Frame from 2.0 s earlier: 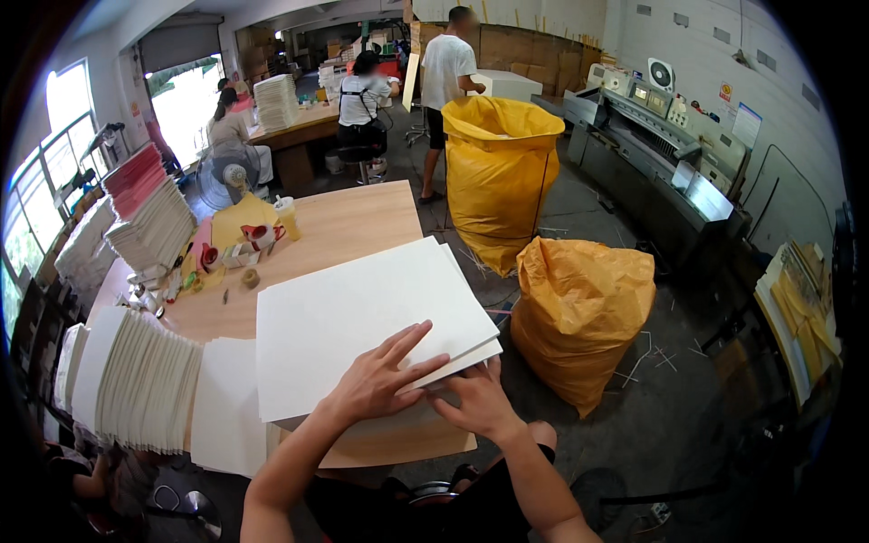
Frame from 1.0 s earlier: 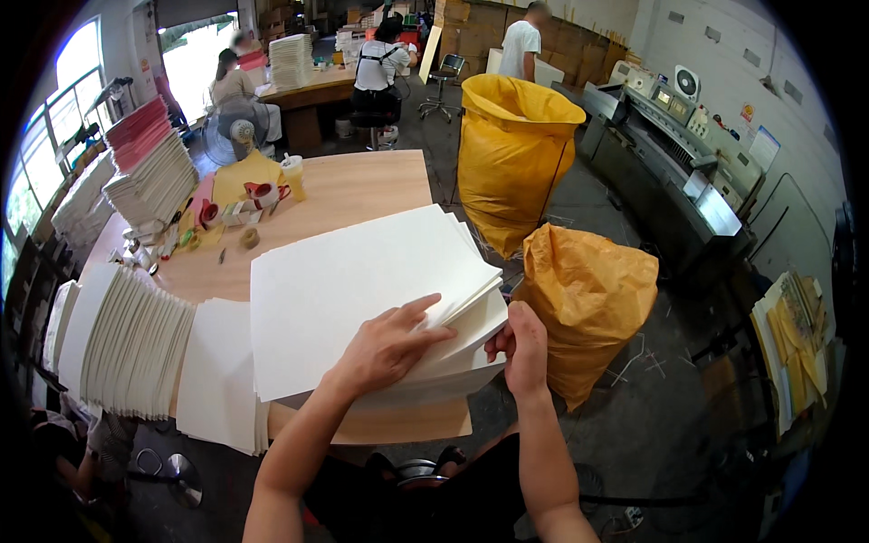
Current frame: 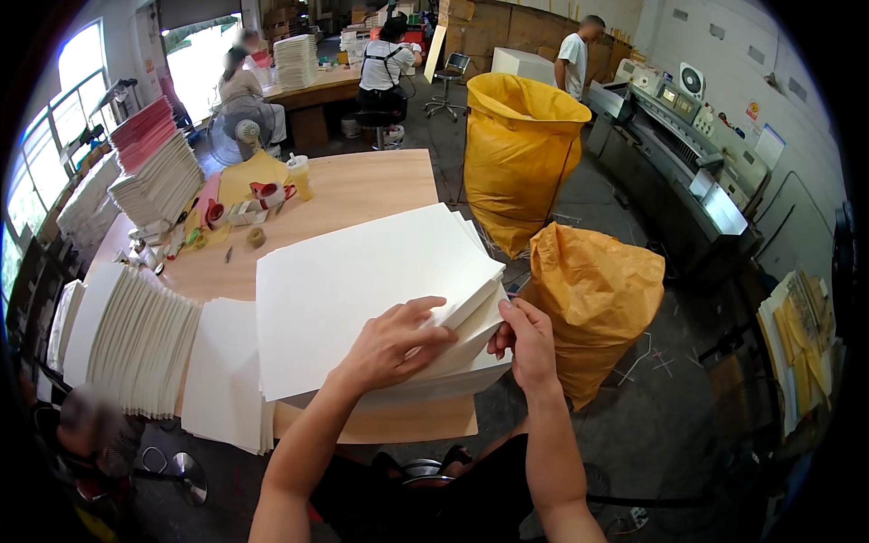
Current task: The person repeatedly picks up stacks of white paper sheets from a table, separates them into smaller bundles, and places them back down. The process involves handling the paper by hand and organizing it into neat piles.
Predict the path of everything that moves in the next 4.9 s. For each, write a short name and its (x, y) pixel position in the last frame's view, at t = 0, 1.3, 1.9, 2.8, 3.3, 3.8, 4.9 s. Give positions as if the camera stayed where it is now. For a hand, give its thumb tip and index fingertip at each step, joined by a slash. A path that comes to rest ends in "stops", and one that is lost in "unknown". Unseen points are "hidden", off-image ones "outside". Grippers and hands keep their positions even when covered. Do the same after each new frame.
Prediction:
fanned bundle of white paper sheets: (375, 299) (377, 299) (386, 300) (380, 333) (229, 358) (229, 373) (224, 374)
thick stack of white paper: (434, 381) (434, 381) (434, 381) (434, 381) (434, 381) (434, 381) (362, 324)
left hand: (439, 352)/(453, 335) (441, 360)/(456, 335) (412, 369)/(444, 336) (326, 412)/(337, 394) (228, 459)/(228, 440) (234, 429)/(233, 419) (278, 376)/(274, 352)
right hand: (504, 300)/(505, 329) (506, 300)/(510, 328) (437, 387)/(440, 356) (454, 368)/(463, 342) (451, 375)/(463, 335) (451, 374)/(464, 334) (522, 340)/(509, 323)

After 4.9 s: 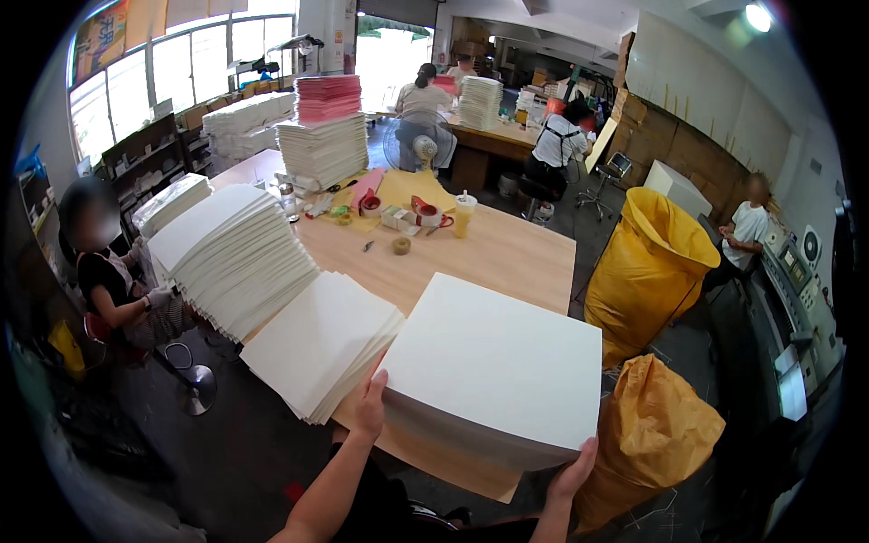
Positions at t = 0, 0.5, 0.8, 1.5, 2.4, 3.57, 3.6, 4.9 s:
thin bundle of white paper sheets: hidden hidden hidden hidden hidden (501, 355) (503, 356) (528, 373)
left hand: (383, 373)/(388, 351) (371, 368)/(376, 348) (485, 391)/(498, 372) (519, 414)/(527, 409) (528, 416)/(535, 412) (521, 415)/(534, 408) (520, 415)/(534, 408) (514, 431)/(529, 407)
right hand: (593, 441)/(589, 424) (590, 445)/(584, 429) (585, 440)/(582, 421) (595, 447)/(578, 463) (596, 446)/(593, 461) (599, 422)/(601, 444) (598, 420)/(598, 443) (608, 421)/(595, 440)

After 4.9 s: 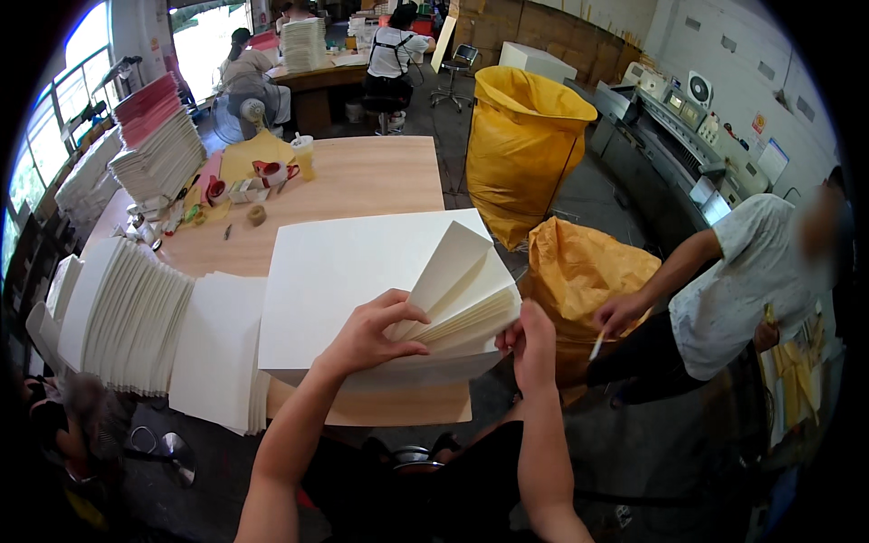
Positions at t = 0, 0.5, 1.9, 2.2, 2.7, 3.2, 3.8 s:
thin bundle of white paper sheets: (407, 288) (392, 286) (393, 286) (394, 287) (391, 286) stops
white cigarette: hidden (452, 400) (452, 400) (452, 400) (452, 400) (449, 433) hidden
left hand: (424, 354)/(426, 323) (419, 330)/(431, 297) (425, 343)/(432, 315) (423, 352)/(435, 319) (427, 356)/(444, 320) (429, 343)/(435, 322) (430, 342)/(432, 322)
right hand: (522, 305)/(517, 329) (510, 339)/(524, 353) (499, 292)/(502, 317) (508, 291)/(508, 317) (449, 369)/(452, 335) (451, 428)/(449, 418) (508, 373)/(504, 379)

